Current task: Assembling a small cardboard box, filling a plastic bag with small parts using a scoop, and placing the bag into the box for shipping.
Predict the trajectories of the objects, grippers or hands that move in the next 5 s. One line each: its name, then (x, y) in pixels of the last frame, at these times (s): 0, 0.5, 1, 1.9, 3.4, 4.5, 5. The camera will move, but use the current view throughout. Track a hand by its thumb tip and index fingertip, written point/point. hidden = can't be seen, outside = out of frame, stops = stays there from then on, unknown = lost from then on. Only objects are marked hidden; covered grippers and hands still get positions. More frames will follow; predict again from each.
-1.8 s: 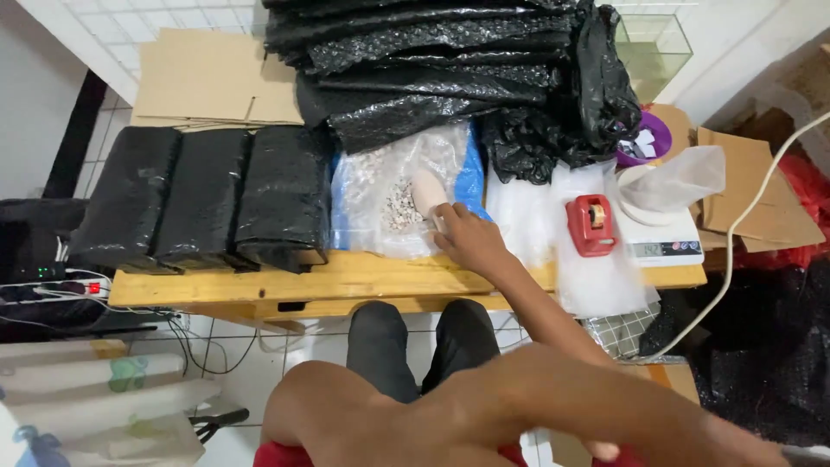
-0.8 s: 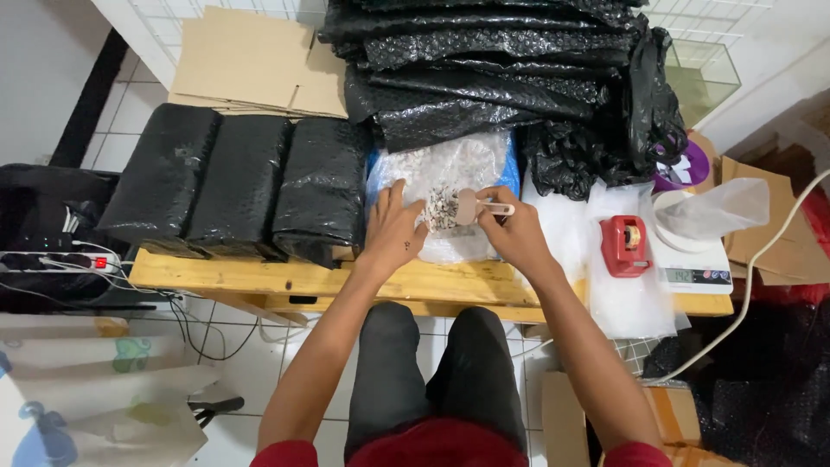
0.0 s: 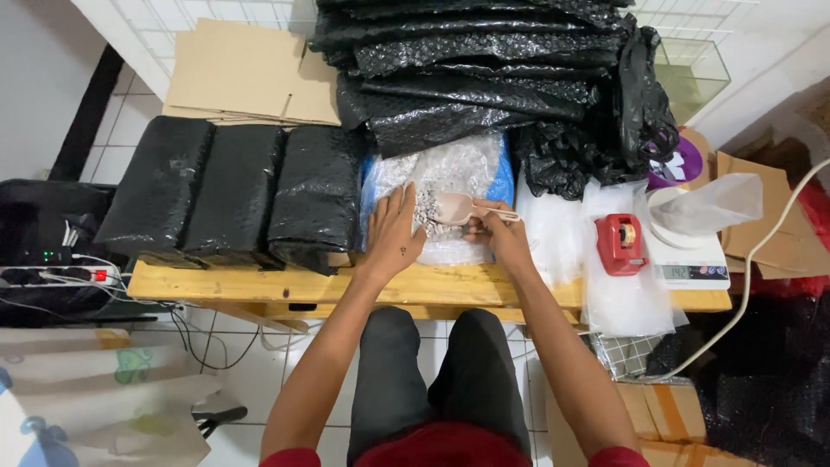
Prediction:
pale pink plastic scoop: (463, 210) (486, 218) (553, 218) (820, 214) outside outside outside
left hand: (423, 230)/(412, 185) (449, 220)/(449, 186) (546, 236)/(538, 189) (725, 197)/(718, 182) (749, 206)/(763, 189) (727, 222)/(777, 190) (723, 224)/(776, 193)
right hand: (479, 211)/(473, 202) (522, 223)/(508, 216) (591, 225)/(575, 214) outside/(829, 201) outside outside outside

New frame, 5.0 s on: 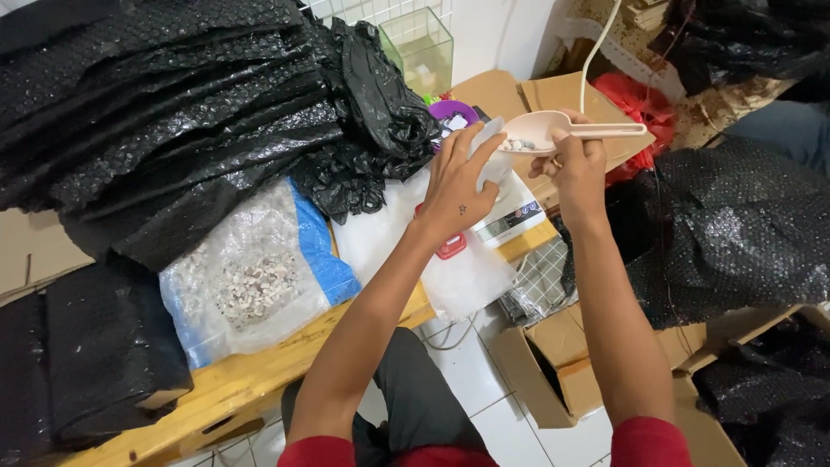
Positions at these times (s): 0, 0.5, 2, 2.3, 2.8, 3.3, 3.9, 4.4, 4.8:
pale pink plastic scoop: (552, 132) (512, 151) (239, 283) (251, 271) (236, 249) stops
small cardboard box: (32, 250) (32, 250) (32, 250) (32, 250) (32, 250) (32, 250) outside outside (101, 225)
left hand: (483, 183)/(503, 138) (422, 211)/(423, 171) (244, 330)/(201, 293) (254, 323)/(219, 294) (256, 330)/(228, 301) (265, 338)/(241, 305) (251, 343)/(234, 312) (269, 331)/(249, 299) (268, 320)/(251, 304)
right hand: (558, 132)/(558, 114) (533, 146)/(506, 146) (265, 301)/(211, 275) (263, 272)/(234, 262) (259, 261)/(246, 268) (59, 284)/(40, 283) (39, 268)/(30, 267) outside (178, 294)/(158, 270)

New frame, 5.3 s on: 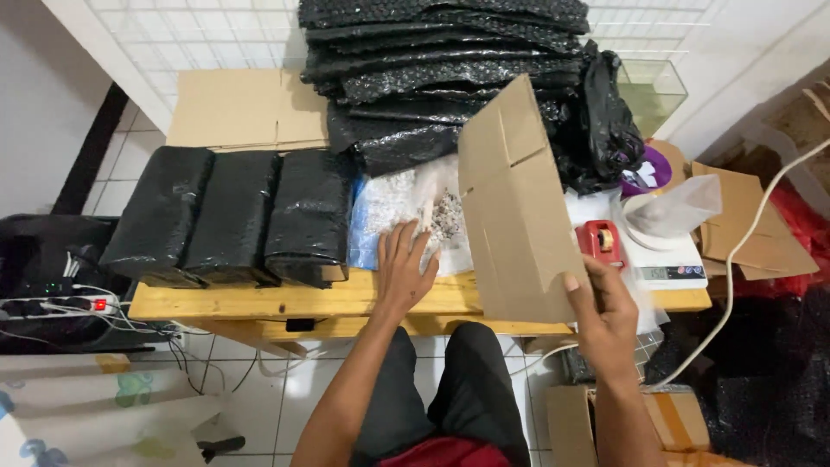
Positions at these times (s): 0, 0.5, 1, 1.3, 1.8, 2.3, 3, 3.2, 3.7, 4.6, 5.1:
small cardboard box: (516, 208) (478, 238) (463, 230) (470, 238) (471, 236) (479, 221) (487, 234) (487, 236) (488, 242) (485, 244) (489, 251)
left hand: (434, 255)/(429, 235) (460, 244)/(448, 210) (474, 232)/(452, 200) (463, 229)/(447, 197) (455, 234)/(463, 204) (433, 207)/(433, 175) (459, 212)/(457, 162) (464, 205)/(460, 184) (489, 197)/(486, 169) (496, 165)/(490, 171) (487, 185)/(494, 164)
right hand: (573, 279)/(577, 255) (502, 307)/(505, 272) (465, 278)/(477, 239) (486, 255)/(486, 206) (469, 230)/(480, 211) (539, 248)/(520, 226) (528, 261)/(529, 211) (532, 263)/(530, 214) (533, 264)/(527, 216) (503, 270)/(506, 228) (491, 284)/(506, 237)

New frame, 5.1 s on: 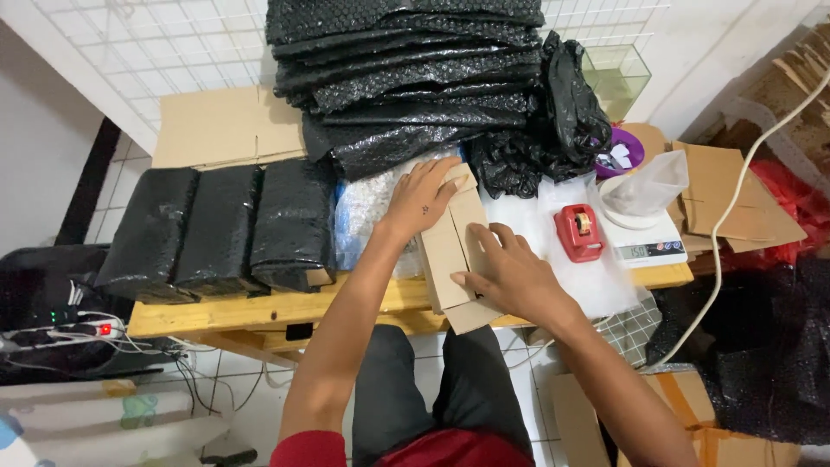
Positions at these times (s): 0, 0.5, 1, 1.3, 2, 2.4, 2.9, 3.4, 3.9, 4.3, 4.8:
small cardboard box: (459, 244) (456, 234) (452, 233) (450, 234) (452, 238) (447, 230) (448, 226) (451, 229) (448, 227) (449, 228) (441, 232)
left hand: (453, 181)/(460, 160) (446, 158)/(459, 135) (442, 162)/(446, 144) (436, 163)/(442, 147) (445, 174)/(446, 165) (461, 279)/(460, 264) (461, 287)/(442, 296) (447, 274)/(463, 275) (475, 295)/(463, 261) (483, 293)/(464, 264) (464, 289)/(451, 268)
right hand: (459, 275)/(471, 229) (466, 269)/(474, 223) (459, 265)/(468, 225) (458, 263)/(469, 223) (458, 264)/(470, 222) (459, 266)/(471, 225) (476, 258)/(477, 225) (485, 252)/(482, 223) (476, 251)/(466, 232) (447, 173)/(452, 148) (433, 177)/(432, 167)

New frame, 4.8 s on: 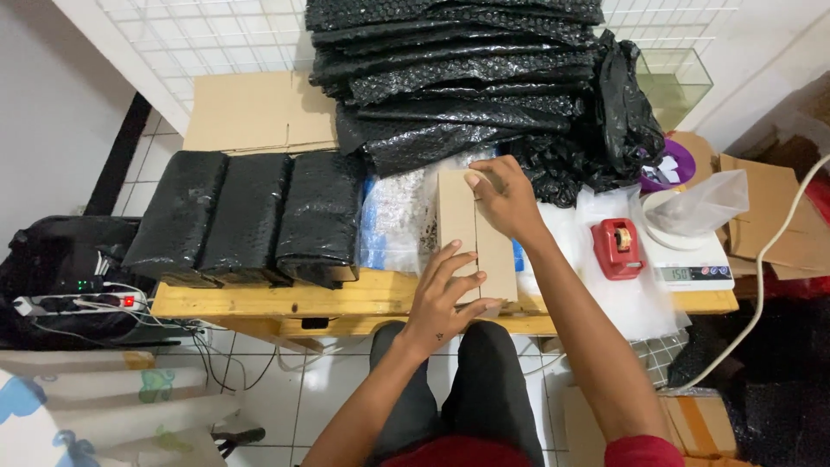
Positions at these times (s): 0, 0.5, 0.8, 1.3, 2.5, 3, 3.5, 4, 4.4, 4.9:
small cardboard box: (475, 237) (475, 241) (476, 242) (487, 247) (470, 249) (467, 248) (465, 258) (466, 256) (469, 256) (477, 257)
left hand: (496, 300)/(484, 277) (487, 324)/(449, 262) (474, 320)/(440, 288) (462, 326)/(432, 258) (420, 259)/(421, 247) (440, 269)/(432, 252) (485, 337)/(468, 287) (482, 322)/(456, 321) (482, 323)/(457, 319) (504, 337)/(473, 299)
right hand: (470, 179)/(469, 167) (498, 167)/(498, 150) (519, 201)/(521, 205) (541, 222)/(511, 218) (516, 249)/(518, 230) (496, 260)/(507, 210) (474, 227)/(478, 181) (485, 211)/(485, 200) (490, 215)/(484, 191) (506, 210)/(522, 187)

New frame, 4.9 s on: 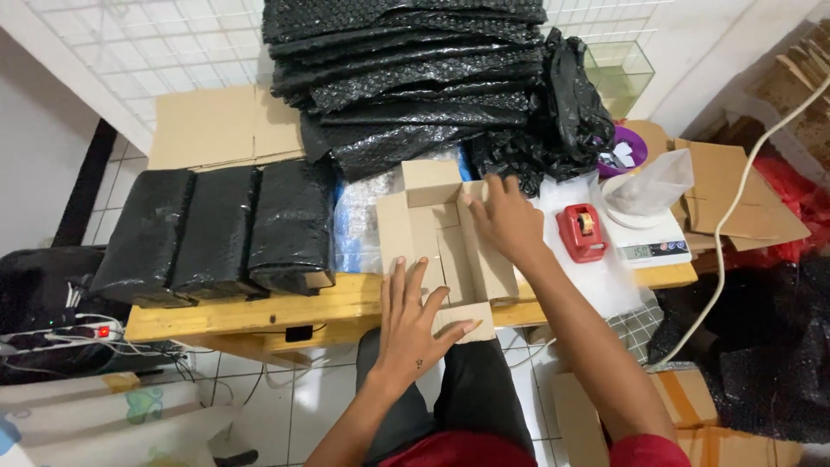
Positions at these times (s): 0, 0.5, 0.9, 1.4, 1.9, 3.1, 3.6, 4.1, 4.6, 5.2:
small cardboard box: (444, 249) (453, 241) (436, 231) stops
black plastic bag: (576, 93) (580, 91) (585, 174) (571, 264) (539, 248) (473, 275) (478, 267) (473, 261) (476, 270) (485, 262)
left hand: (476, 325)/(445, 291) (459, 298)/(459, 286) (456, 279)/(454, 261) (454, 280)/(460, 239) (438, 286)/(433, 257) (379, 242)/(387, 249) (412, 252)/(408, 262) (375, 243)/(379, 260) (395, 255)/(401, 272) (423, 267)/(416, 273)
right hand: (473, 204)/(486, 181) (559, 148)/(566, 134) (628, 121)/(613, 122) (666, 195)/(649, 200) (603, 183)/(593, 181) (526, 242)/(523, 239) (560, 207)/(559, 200) (549, 190)/(556, 176) (556, 178)/(564, 169) (569, 173)/(574, 168)

